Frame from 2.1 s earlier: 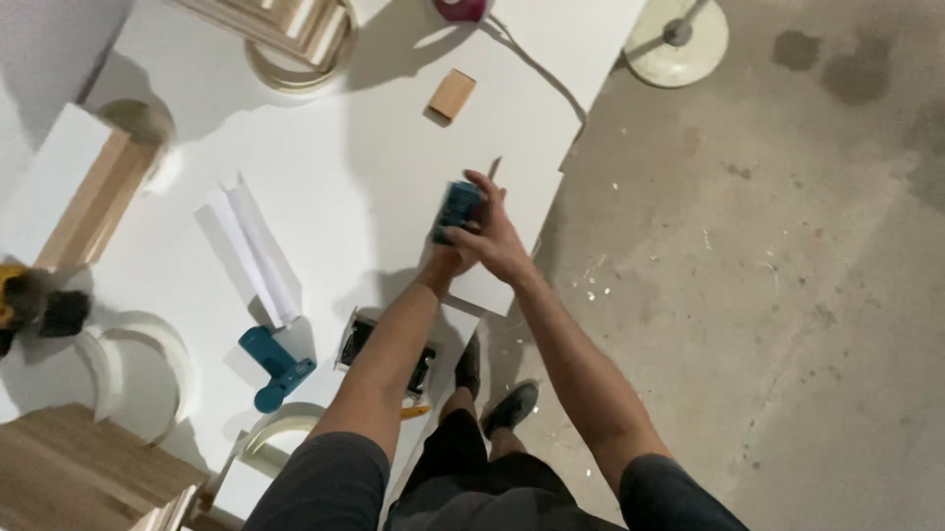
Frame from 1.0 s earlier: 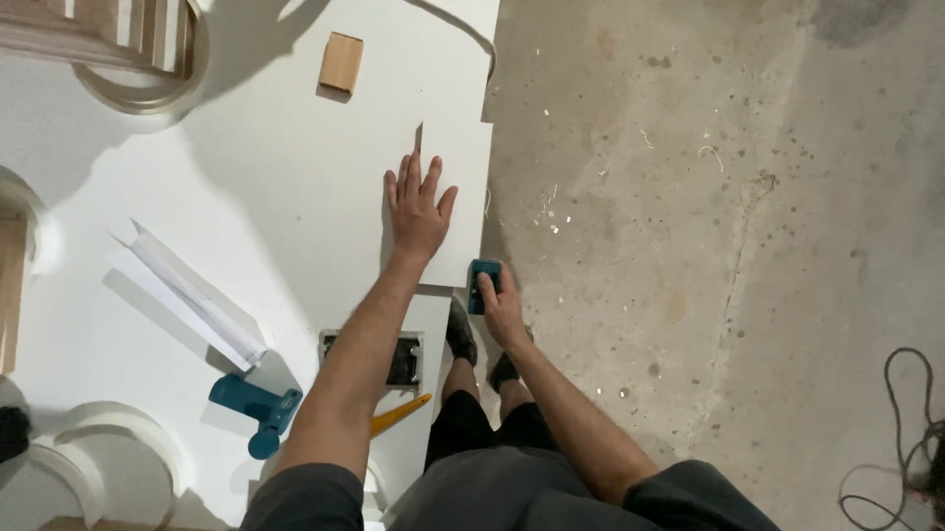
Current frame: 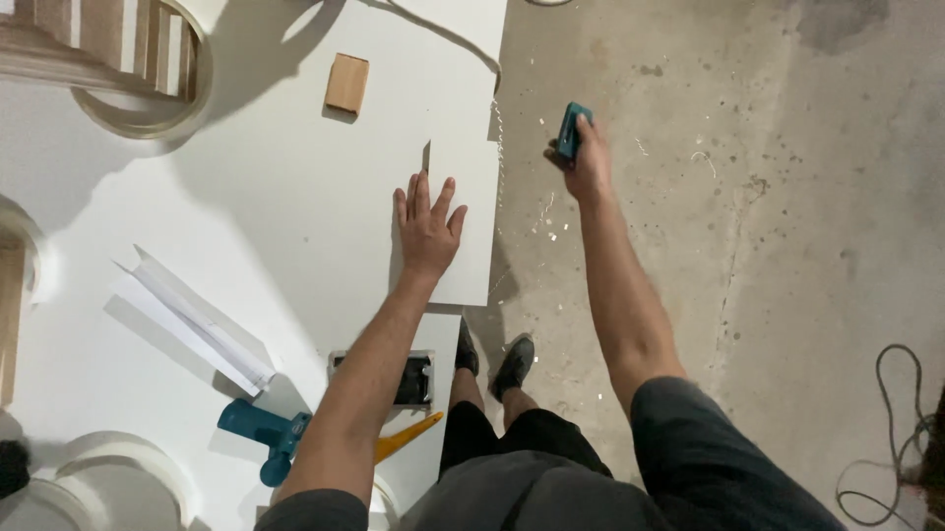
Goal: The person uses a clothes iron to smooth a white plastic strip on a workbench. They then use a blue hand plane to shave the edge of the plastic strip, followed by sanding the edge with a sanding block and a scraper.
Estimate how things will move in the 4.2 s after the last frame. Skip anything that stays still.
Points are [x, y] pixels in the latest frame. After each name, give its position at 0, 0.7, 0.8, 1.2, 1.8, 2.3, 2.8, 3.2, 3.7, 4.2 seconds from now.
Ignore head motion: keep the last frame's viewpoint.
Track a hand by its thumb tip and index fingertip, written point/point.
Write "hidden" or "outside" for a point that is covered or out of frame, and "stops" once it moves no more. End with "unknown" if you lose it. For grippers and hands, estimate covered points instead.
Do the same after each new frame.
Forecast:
teal edge trimmer: [573, 133] [373, 192] [342, 205] [339, 212] stops
black hand sanding block: [384, 379] [384, 379] [384, 379] [384, 379] [513, 337] [502, 236] [493, 266] [492, 300] [489, 296] [490, 265]
left hand: [466, 206]/[451, 180] [468, 205]/[452, 180] [468, 206]/[453, 179] [463, 211]/[448, 182] [463, 208]/[451, 180] [462, 206]/[451, 181] [453, 202]/[452, 180] stops
right hand: [581, 115]/[581, 112] [374, 199]/[369, 170] [353, 213]/[343, 192] [404, 383]/[407, 380] [529, 329]/[525, 322] [517, 215]/[517, 227] [503, 251]/[508, 248] [506, 282]/[505, 283] [493, 278]/[503, 279] [497, 248]/[505, 248]

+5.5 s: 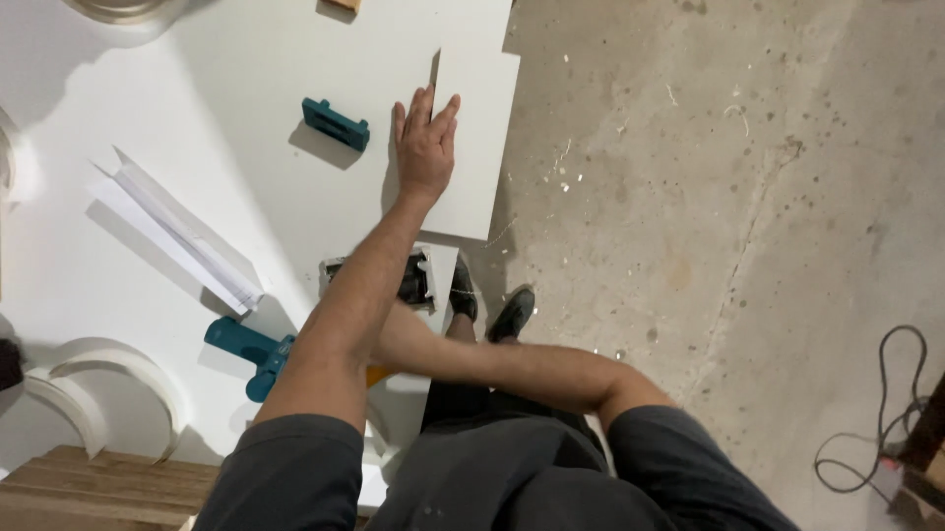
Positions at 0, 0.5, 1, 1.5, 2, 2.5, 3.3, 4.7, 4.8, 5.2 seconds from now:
black hand sanding block: [380, 280] [380, 280] [380, 280] [380, 280] [380, 280] [380, 280] [380, 280] [542, 311] [553, 265] [513, 209]
yellow scraper: [378, 375] [444, 324] [472, 271] [476, 265] [491, 220] [510, 128] [404, 358] [382, 355] stops
right hand: [355, 372]/[356, 352] [440, 339]/[450, 322] [473, 269]/[467, 275] [476, 262]/[471, 267] [490, 216]/[485, 221] [511, 118]/[505, 120] [418, 350]/[419, 325] [559, 285]/[544, 273] [569, 262]/[571, 250] [528, 184]/[523, 200]

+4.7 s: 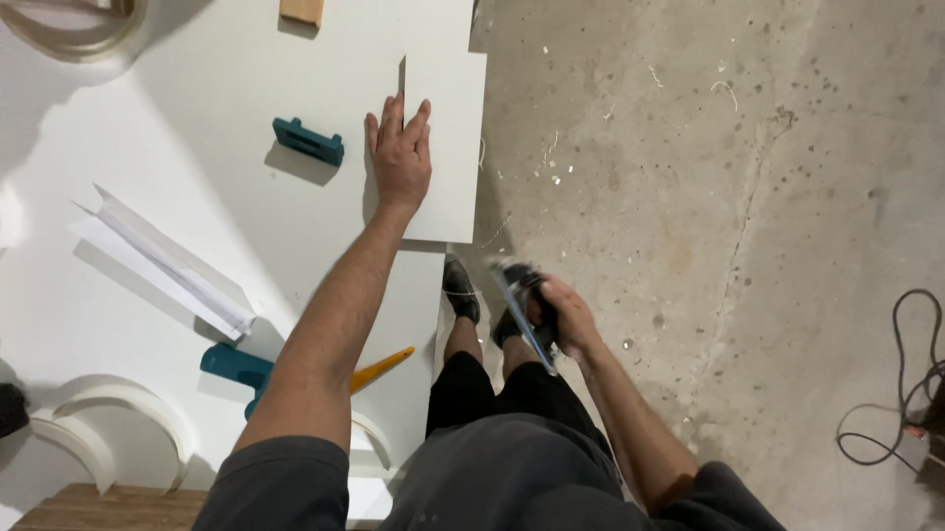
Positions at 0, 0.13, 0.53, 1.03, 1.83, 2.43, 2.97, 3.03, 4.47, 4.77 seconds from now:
black hand sanding block: [529, 313] [535, 266] [489, 213] [483, 231] [491, 110] [475, 229] [476, 224] [483, 156] [369, 317] [369, 317]
left hand: [424, 127]/[428, 103] [423, 129]/[429, 106] [425, 128]/[427, 104] [426, 127]/[428, 102] [426, 127]/[427, 106] [418, 125]/[423, 102] [403, 127]/[416, 104] stops
right hand: [542, 285]/[528, 274] [551, 262]/[552, 250] [501, 187]/[498, 203] [495, 211]/[493, 224] [493, 83]/[494, 96] [475, 216]/[483, 223] [476, 193]/[483, 194] [484, 136]/[489, 131] unknown

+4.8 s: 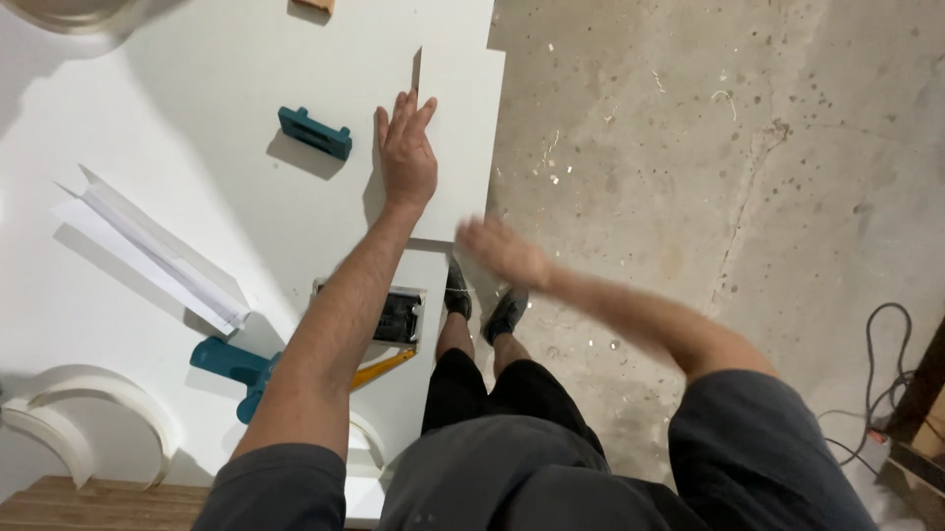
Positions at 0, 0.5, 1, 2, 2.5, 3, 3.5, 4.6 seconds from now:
teal edge trimmer: [314, 133] [314, 133] [314, 133] [314, 133] [314, 133] [314, 133] [314, 133] [501, 248]
white rectangular board: [453, 145] [453, 146] [453, 148] [454, 146] [456, 147] [547, 217] [471, 175] [459, 182]
left hand: [417, 125]/[433, 103] [418, 125]/[433, 102] [418, 126]/[434, 103] [420, 125]/[436, 102] [420, 130]/[437, 106] [522, 224]/[526, 220] [457, 157]/[437, 120] [458, 150]/[436, 114]
right hand: [475, 246]/[456, 245] [474, 238]/[485, 244] [482, 197]/[490, 208] [501, 66]/[494, 62] [489, 208]/[478, 198] [569, 192]/[579, 147] [491, 153]/[488, 161] [502, 232]/[504, 206]

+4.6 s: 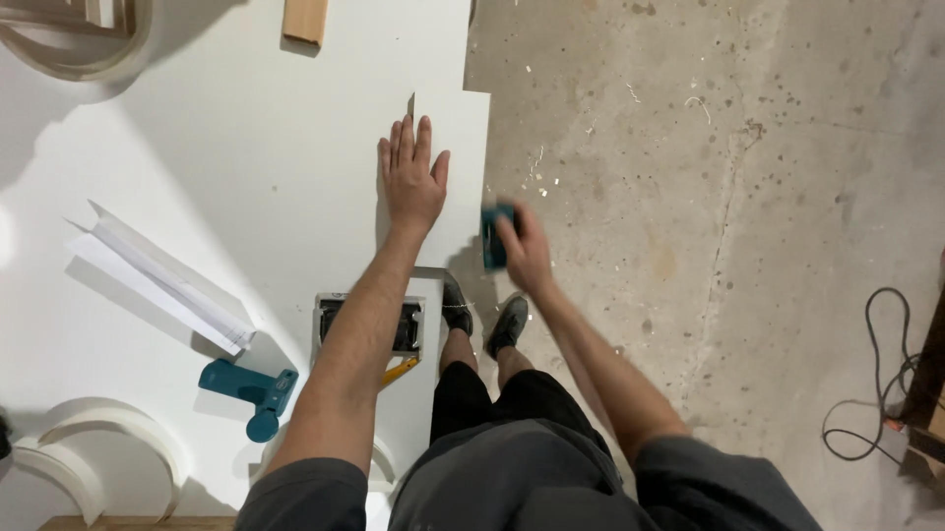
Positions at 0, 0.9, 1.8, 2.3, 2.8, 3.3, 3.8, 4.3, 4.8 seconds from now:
teal edge trimmer: [496, 237] [487, 226] [494, 165] [477, 226] [393, 244] [315, 261] stops
black hand sanding block: [369, 323] [369, 323] [369, 323] [369, 323] [369, 323] [373, 320] [536, 263] [528, 240] [503, 156]
left hand: [448, 150]/[425, 117] [450, 151]/[426, 117] [429, 151]/[425, 120] [421, 153]/[408, 119] [439, 153]/[425, 123] [438, 152]/[426, 123] [439, 150]/[428, 121] [446, 150]/[429, 119] [456, 154]/[431, 120]
right hand: [496, 220]/[495, 196] [485, 211]/[492, 196] [491, 156]/[486, 140] [470, 209]/[452, 196] [396, 308]/[385, 290] [353, 350]/[358, 333] [548, 252]/[538, 248] [548, 221]/[533, 232] [523, 137]/[514, 155]

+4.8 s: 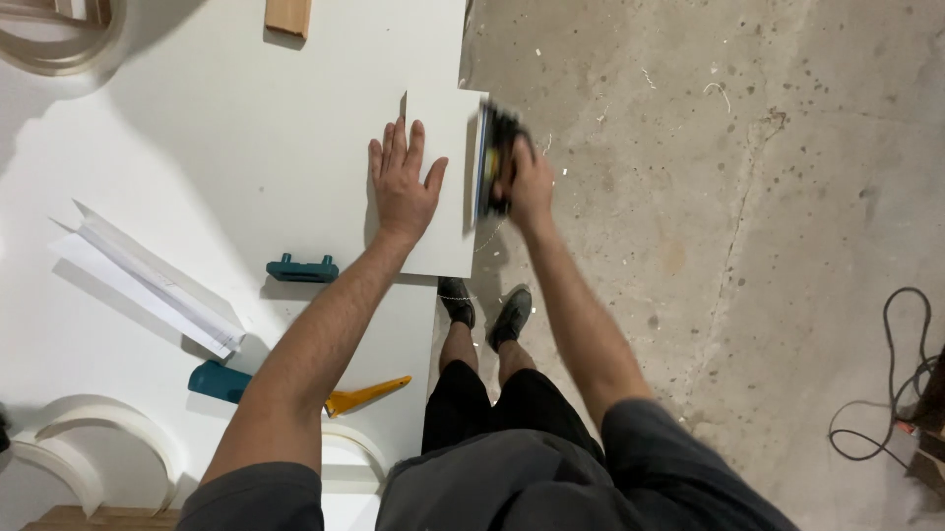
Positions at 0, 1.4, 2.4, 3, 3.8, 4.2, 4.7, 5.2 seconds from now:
black hand sanding block: [498, 162] [491, 173] [494, 153] [488, 164] [366, 326] stops
yellow scraper: [365, 394] [365, 394] [365, 394] [365, 394] [365, 394] [405, 394] [458, 316] [459, 296]
left hand: [447, 159]/[420, 124] [443, 155]/[415, 122] [437, 150]/[414, 120] [428, 151]/[413, 122] stops
right hand: [518, 143]/[509, 162] [493, 162]/[494, 171] [504, 136]/[494, 147] [499, 141]/[495, 154] [367, 383]/[374, 365] [366, 431]/[359, 420] [459, 313]/[453, 316] [460, 289]/[455, 292]

